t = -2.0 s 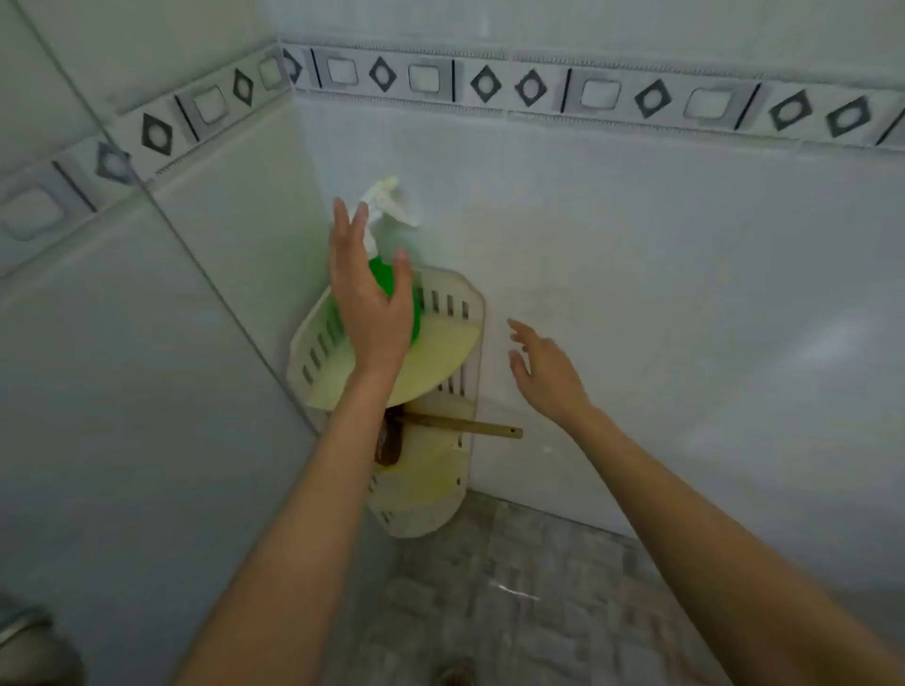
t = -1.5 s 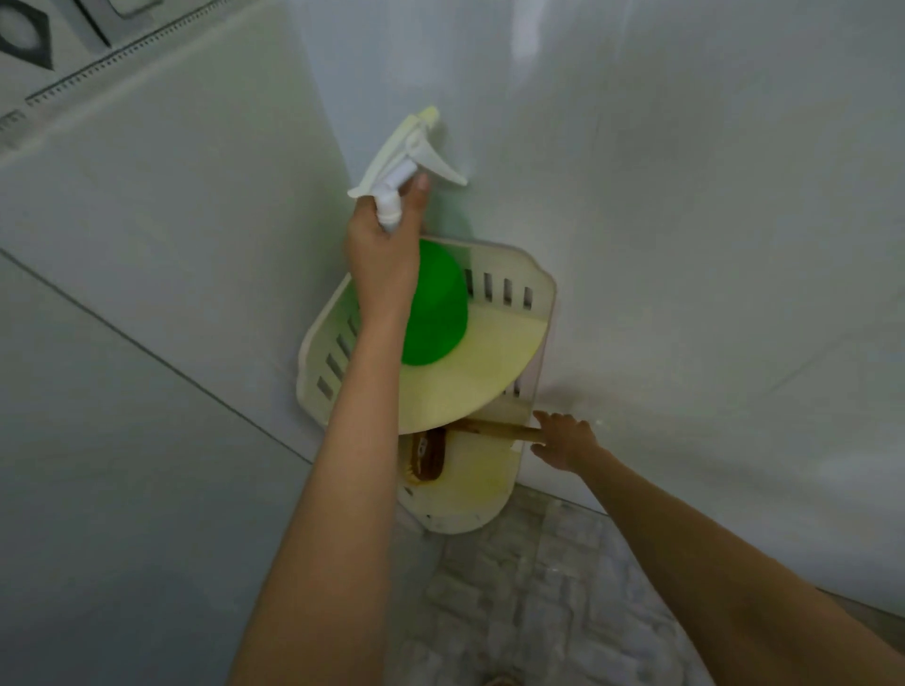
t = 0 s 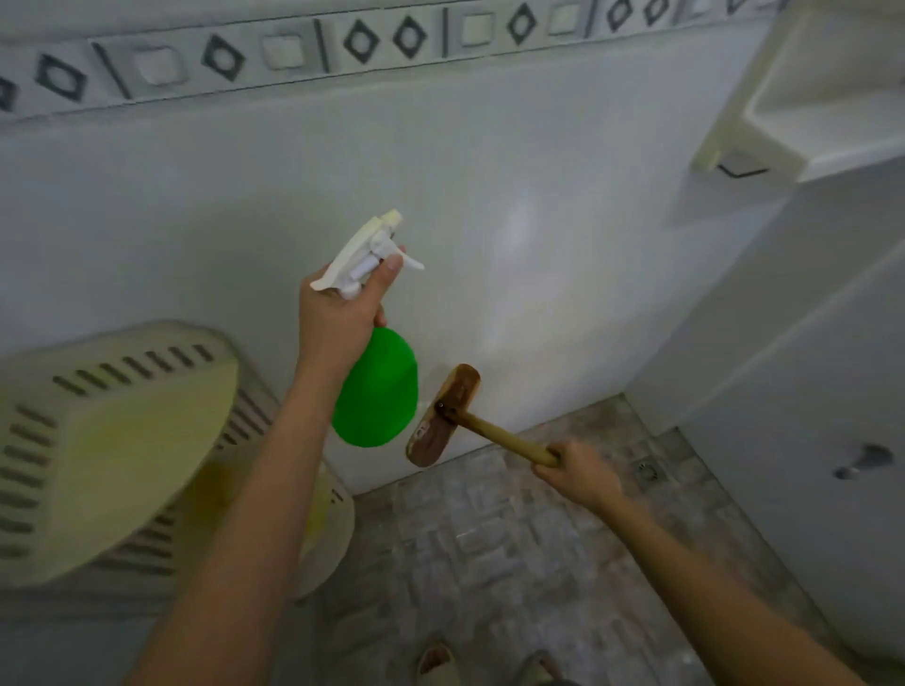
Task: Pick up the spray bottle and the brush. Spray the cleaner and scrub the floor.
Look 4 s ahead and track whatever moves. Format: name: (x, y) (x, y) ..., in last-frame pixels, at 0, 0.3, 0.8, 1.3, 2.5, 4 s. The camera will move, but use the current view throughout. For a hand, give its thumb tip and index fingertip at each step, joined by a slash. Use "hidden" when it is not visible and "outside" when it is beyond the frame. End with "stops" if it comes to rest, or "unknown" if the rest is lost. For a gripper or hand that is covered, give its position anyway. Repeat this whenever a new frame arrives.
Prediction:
green spray bottle with white trigger: (378, 368) (579, 371) (716, 488) (634, 539) (601, 554) (546, 547)
wooden scrub brush with handle: (460, 417) (648, 427) (845, 527) (768, 590) (737, 601) (695, 575)
left hand: (393, 257)/(394, 262) (631, 282)/(638, 266) (801, 445)/(796, 451) (697, 528)/(690, 534) (663, 545)/(643, 553) (609, 546)/(587, 546)
right hand: (533, 467)/(549, 477) (691, 508)/(699, 518) (838, 607)/(837, 623) (743, 631)/(739, 641) (719, 627)/(714, 629) (687, 607)/(682, 617)

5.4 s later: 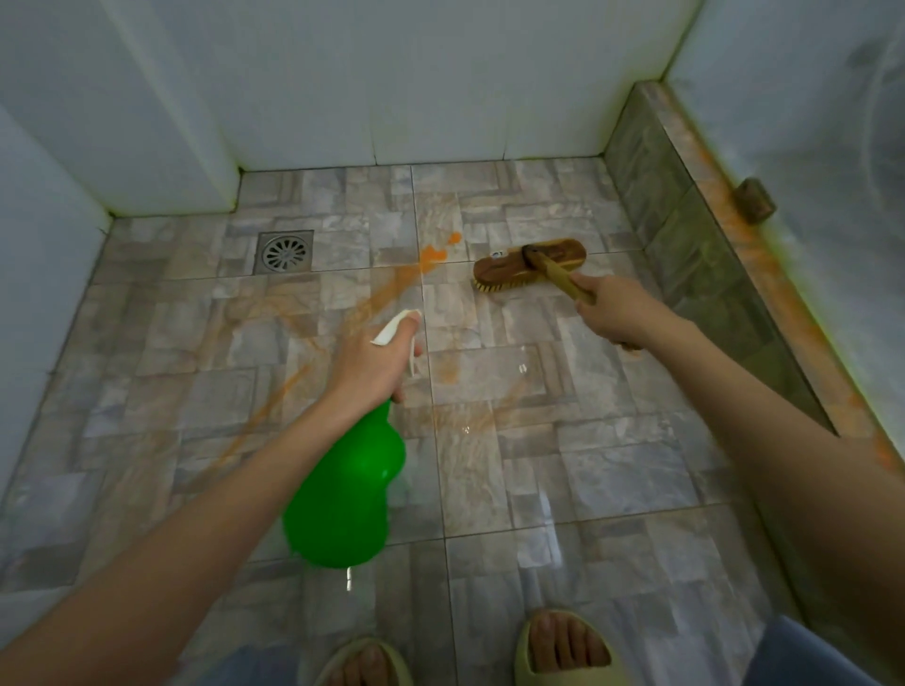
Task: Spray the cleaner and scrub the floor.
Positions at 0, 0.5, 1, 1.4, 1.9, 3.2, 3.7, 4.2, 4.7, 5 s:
green spray bottle with white trigger: (353, 464) (355, 376) (367, 353) (360, 337) (367, 336) (330, 329) (339, 321) (363, 314) (390, 305) (409, 304)
wooden scrub brush with handle: (540, 263) (527, 238) (522, 236) (521, 233) (519, 233) (453, 223) (456, 227) (476, 166) (525, 164) (563, 199)
left hand: (415, 307)/(420, 351) (419, 243)/(418, 287) (403, 222)/(409, 261) (408, 204)/(412, 248) (408, 197)/(414, 245) (338, 179)/(359, 210) (345, 170)/(369, 198) (377, 165)/(402, 198) (414, 165)/(436, 197) (434, 163)/(456, 196)
right hand: (579, 297)/(570, 268) (558, 276)/(549, 251) (559, 279)/(552, 249) (558, 281)/(555, 250) (556, 282)/(552, 250) (492, 223)/(473, 211) (496, 228)/(473, 213) (513, 200)/(482, 173) (558, 201)/(536, 168) (577, 244)/(572, 203)

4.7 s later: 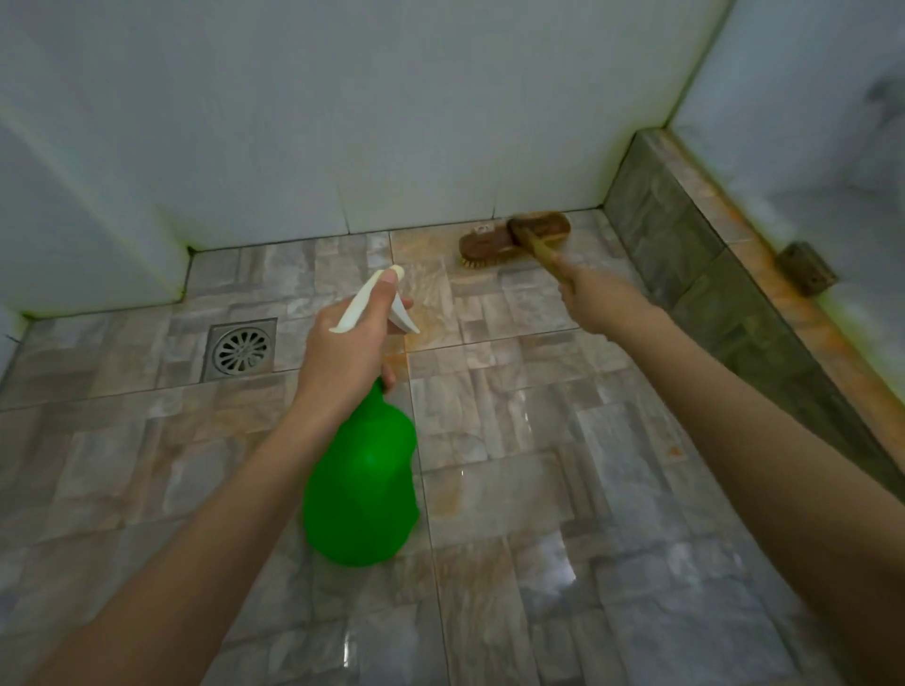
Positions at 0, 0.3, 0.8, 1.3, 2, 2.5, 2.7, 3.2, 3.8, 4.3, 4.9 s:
green spray bottle with white trigger: (365, 455) (391, 452) (396, 442) (389, 429) (338, 429) (281, 449) (235, 465) (126, 529) outside (43, 583) (225, 537)
wooden scrub brush with handle: (523, 236) (572, 272) (582, 241) (577, 220) (513, 236) (463, 224) (440, 282) (353, 300) (247, 259) (262, 315) (365, 262)
left hand: (387, 265)/(418, 302) (413, 262)/(445, 300) (416, 251)/(454, 292) (398, 233)/(440, 263) (335, 247)/(373, 265) (263, 256)/(309, 272) (217, 265)/(258, 280) (86, 300)/(134, 321) outside outside/(44, 374) (166, 292)/(225, 319)
right hand: (568, 278)/(537, 239) (593, 325)/(582, 275) (599, 289)/(592, 249) (595, 255)/(588, 219) (532, 292)/(529, 249) (483, 266)/(471, 217) (469, 328)/(451, 276) (386, 343)/(364, 290) (271, 301)/(253, 247) (304, 359)/(267, 301) (383, 293)/(367, 253)

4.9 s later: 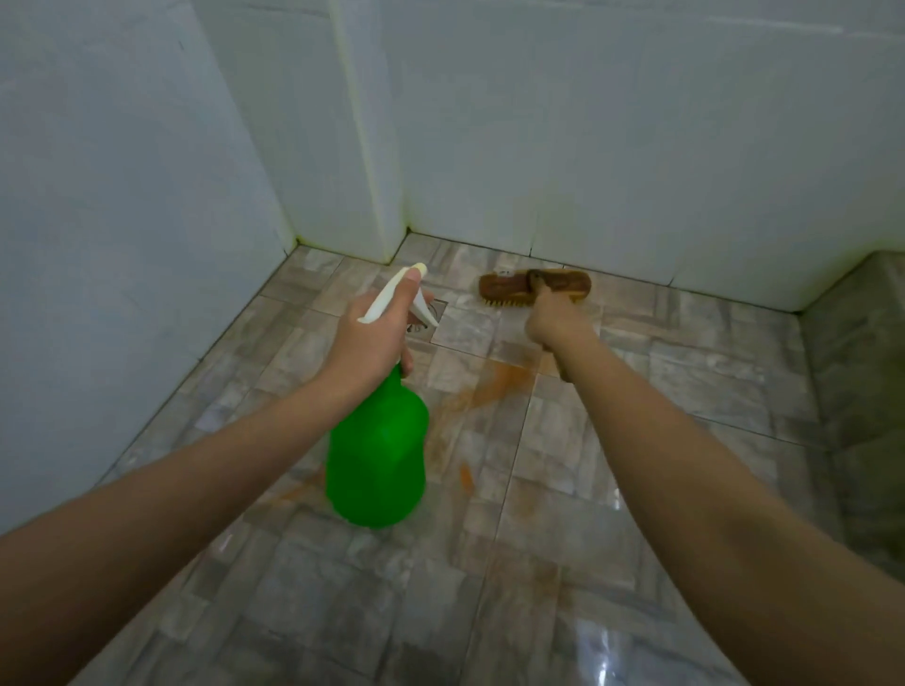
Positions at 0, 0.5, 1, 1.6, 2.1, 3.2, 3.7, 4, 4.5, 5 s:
green spray bottle with white trigger: (382, 436) (342, 405) (314, 348) (312, 337) (297, 331) (306, 323) (386, 328) (423, 320) (489, 331) (514, 325)
wooden scrub brush with handle: (537, 286) (529, 297) (480, 280) (477, 256) (516, 255) (480, 244) (589, 266) (617, 270) (697, 291) (752, 302)
left hand: (417, 264)/(440, 294) (375, 252)/(400, 280) (358, 215)/(374, 239) (363, 219)/(361, 266) (342, 208)/(356, 243) (352, 196)/(368, 232) (446, 202)/(453, 228) (491, 192)/(503, 220) (557, 212)/(568, 248) (577, 205)/(595, 233)
right hand: (542, 316)/(542, 279) (534, 342)/(540, 288) (478, 335)/(490, 290) (472, 302)/(491, 268) (483, 296)/(517, 264) (482, 300)/(489, 256) (587, 324)/(597, 295) (615, 330)/(630, 289) (705, 353)/(717, 314) (742, 360)/(765, 324)

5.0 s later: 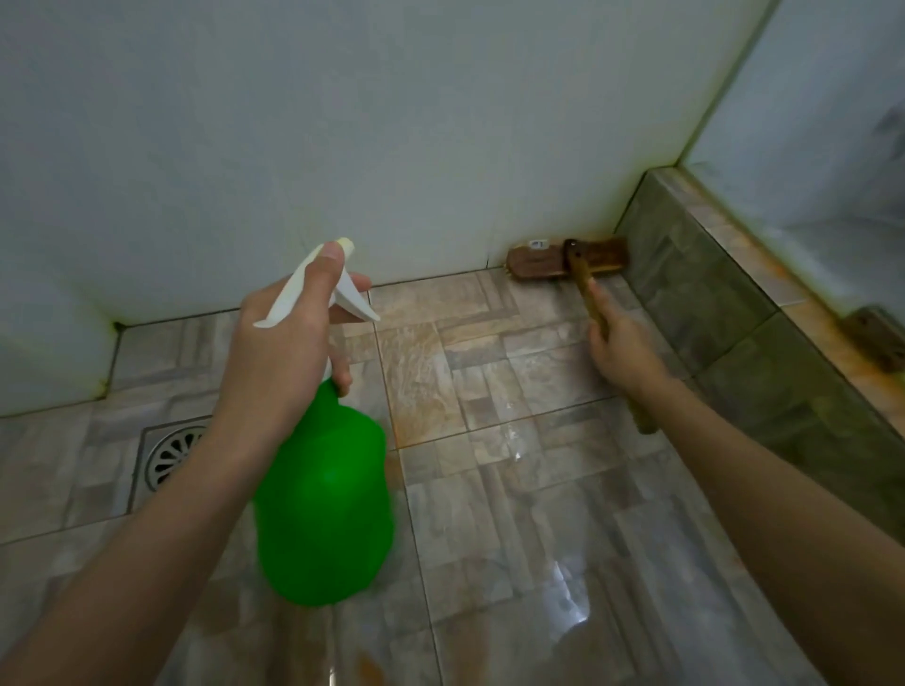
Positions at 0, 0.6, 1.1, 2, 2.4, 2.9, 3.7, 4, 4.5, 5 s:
green spray bottle with white trigger: (325, 474) (199, 511) outside outside (43, 617) (297, 511) (498, 447) (525, 427) (518, 425) (430, 375)
wooden scrub brush with handle: (575, 260) (440, 278) (280, 303) (362, 298) (473, 276) (577, 268) (759, 474) (763, 475) (780, 465) (776, 456)
left hand: (335, 233)/(383, 272) (194, 245)/(243, 278) outside outside (58, 317)/(105, 354) (334, 278)/(373, 311) (669, 263)/(631, 322) (694, 300)/(649, 357) (673, 298)/(649, 347) (544, 217)/(549, 239)
right hand: (593, 324)/(595, 278) (455, 351)/(452, 295) (296, 389)/(293, 329) (365, 369)/(377, 310) (481, 348)/(492, 296) (573, 332)/(587, 285) (638, 495)/(631, 451) (648, 533)/(659, 511) (651, 485)/(669, 480) (663, 486)/(688, 486)

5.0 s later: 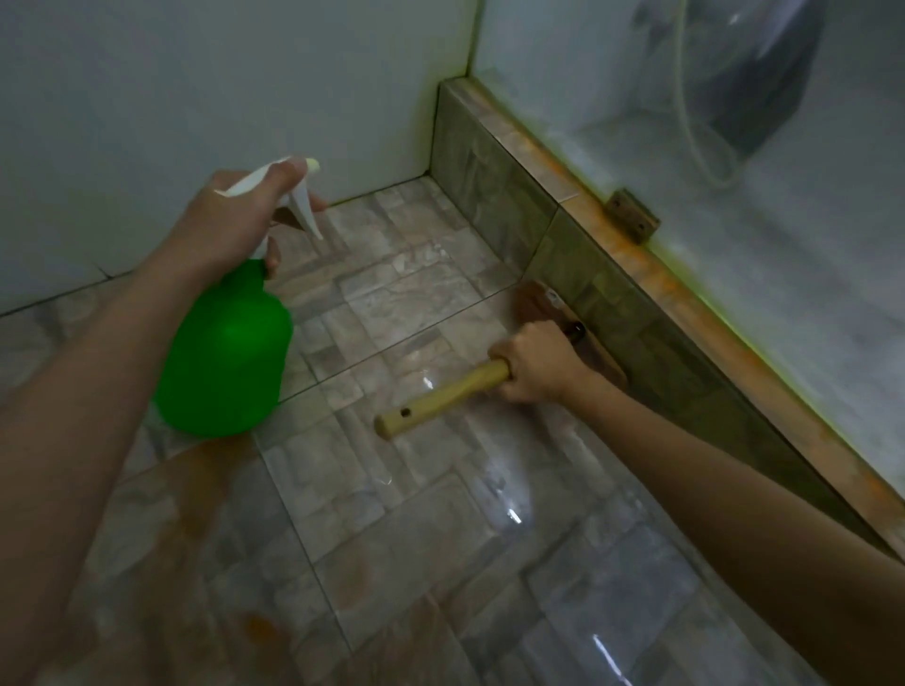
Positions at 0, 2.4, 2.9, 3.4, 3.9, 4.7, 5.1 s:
green spray bottle with white trigger: (231, 339) (261, 380) (206, 333) (182, 332) (140, 385) (196, 504) (166, 527)
wooden scrub brush with handle: (571, 332) (544, 299) (515, 267) (450, 187) (414, 234) (442, 261) (403, 231)
left hand: (299, 147)/(324, 170) (283, 183)/(314, 223) (225, 140)/(257, 164) (166, 140)/(199, 156) (106, 156)/(163, 182) (169, 262)/(223, 282) (142, 270)/(208, 287)
right hand: (494, 382)/(515, 376) (467, 344)/(488, 340) (444, 310)/(463, 307) (375, 200)/(400, 217) (404, 242)/(430, 219) (493, 340)/(461, 259) (448, 297)/(435, 257)

